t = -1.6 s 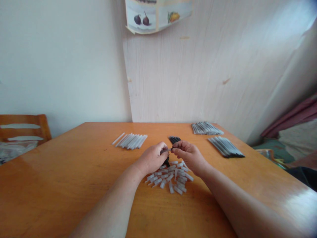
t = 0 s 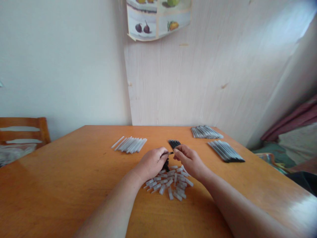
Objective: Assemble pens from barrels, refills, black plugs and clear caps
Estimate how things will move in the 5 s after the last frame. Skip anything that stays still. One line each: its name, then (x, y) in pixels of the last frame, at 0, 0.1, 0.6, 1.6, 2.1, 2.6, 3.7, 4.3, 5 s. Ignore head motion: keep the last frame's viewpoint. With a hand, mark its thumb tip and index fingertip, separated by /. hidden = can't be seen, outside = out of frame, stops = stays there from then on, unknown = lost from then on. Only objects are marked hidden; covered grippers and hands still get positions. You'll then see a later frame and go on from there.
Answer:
black pen plug: (172, 153) (171, 153) (173, 156) (172, 154) (172, 153) (173, 153) (178, 149) stops
right hand: (175, 151)/(175, 155) (174, 153)/(174, 155) (174, 151)/(177, 162) (174, 153)/(175, 158) (174, 152)/(174, 157) (175, 151)/(176, 157) (178, 147)/(180, 154) stops

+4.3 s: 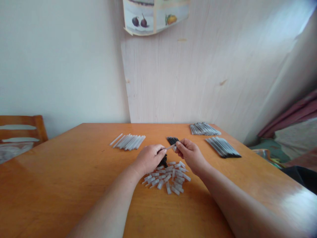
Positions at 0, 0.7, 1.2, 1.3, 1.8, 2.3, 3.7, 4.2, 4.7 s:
translucent pen barrel with refill: (164, 149) (164, 150) (164, 151) (164, 151) (157, 142) (152, 139) (149, 137) (148, 137) (152, 139)
black pen plug: (176, 145) (177, 145) (177, 145) (176, 145) (167, 133) (159, 128) (149, 123) (136, 129) (139, 133)
clear pen cap: hidden hidden hidden hidden hidden (181, 162) (183, 150) (173, 147) (171, 147)
left hand: (166, 151)/(165, 156) (166, 153)/(166, 156) (167, 154)/(166, 156) (166, 153)/(166, 155) (160, 145)/(160, 145) (156, 141)/(155, 141) (152, 136)/(151, 137) (152, 136)/(149, 139) (156, 138)/(154, 139)
right hand: (177, 142)/(178, 149) (177, 142)/(179, 150) (177, 142)/(179, 150) (177, 143)/(179, 150) (180, 154)/(181, 155) (185, 163)/(183, 161) (184, 155)/(181, 153) (176, 147)/(178, 149) (172, 149)/(174, 151)

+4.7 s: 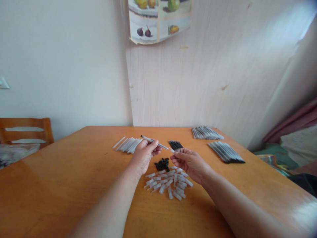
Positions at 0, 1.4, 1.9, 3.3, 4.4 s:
translucent pen barrel with refill: (155, 143) (159, 146) stops
left hand: (159, 142)/(156, 143) (165, 146)/(161, 146) (165, 146)/(161, 146) (166, 146)/(163, 147) (163, 145)/(161, 146)

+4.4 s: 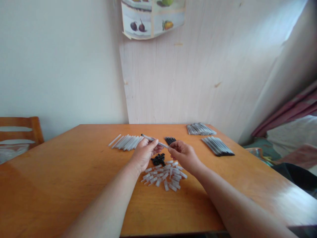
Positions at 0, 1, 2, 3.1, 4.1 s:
translucent pen barrel with refill: (156, 141) (162, 142) (171, 142) (190, 142) (204, 145)
clear pen cap: (168, 147) (173, 145) (181, 138) (184, 134) hidden
left hand: (159, 141)/(157, 142) (150, 138)/(148, 138) (163, 148)/(160, 145) (166, 151)/(166, 150) (166, 151)/(165, 152)
right hand: (169, 149)/(170, 150) (174, 148)/(174, 149) (174, 143)/(174, 148) (190, 145)/(190, 146) (193, 147)/(193, 147)

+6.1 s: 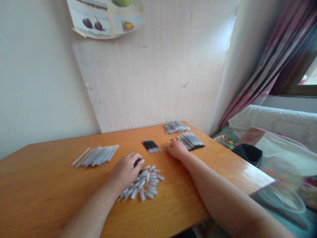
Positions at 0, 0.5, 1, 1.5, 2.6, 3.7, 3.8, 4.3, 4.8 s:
left hand: (143, 161)/(142, 163) (139, 159)/(139, 160) (124, 150)/(123, 151) (104, 146)/(104, 148) (101, 159)/(100, 157) (106, 160)/(103, 159) (106, 160)/(104, 159) (109, 160)/(108, 158) (111, 159)/(111, 156)
right hand: (166, 146)/(172, 142) (167, 145)/(168, 141) (162, 149)/(161, 149) (161, 150)/(162, 150) (163, 147)/(165, 149) stops

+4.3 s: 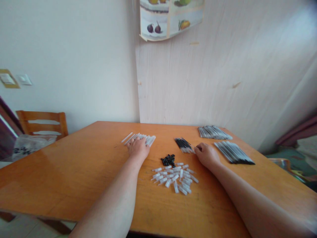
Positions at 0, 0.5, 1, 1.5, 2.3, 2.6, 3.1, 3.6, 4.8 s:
empty translucent pen barrel: (152, 141) (152, 141) (152, 142) (156, 144) (156, 130) (158, 128) (150, 136) (161, 153) (166, 158)
thin black pen refill: (189, 144) (189, 144) (188, 143) (189, 140) (195, 138) (194, 137) (191, 139) (191, 142) (185, 148)
left hand: (146, 145)/(146, 144) (148, 145)/(148, 142) (149, 147)/(149, 147) (150, 147)/(150, 148) (149, 134)/(147, 133) (148, 131)/(146, 131) (145, 131)/(146, 131) (167, 143)/(169, 140) (174, 153)/(177, 156)
right hand: (196, 148)/(197, 152) (197, 148)/(198, 152) (197, 148)/(198, 152) (197, 146)/(198, 150) (202, 143)/(201, 141) (202, 141)/(201, 140) (203, 138)/(204, 141) (204, 137)/(205, 142) (201, 139)/(200, 144)

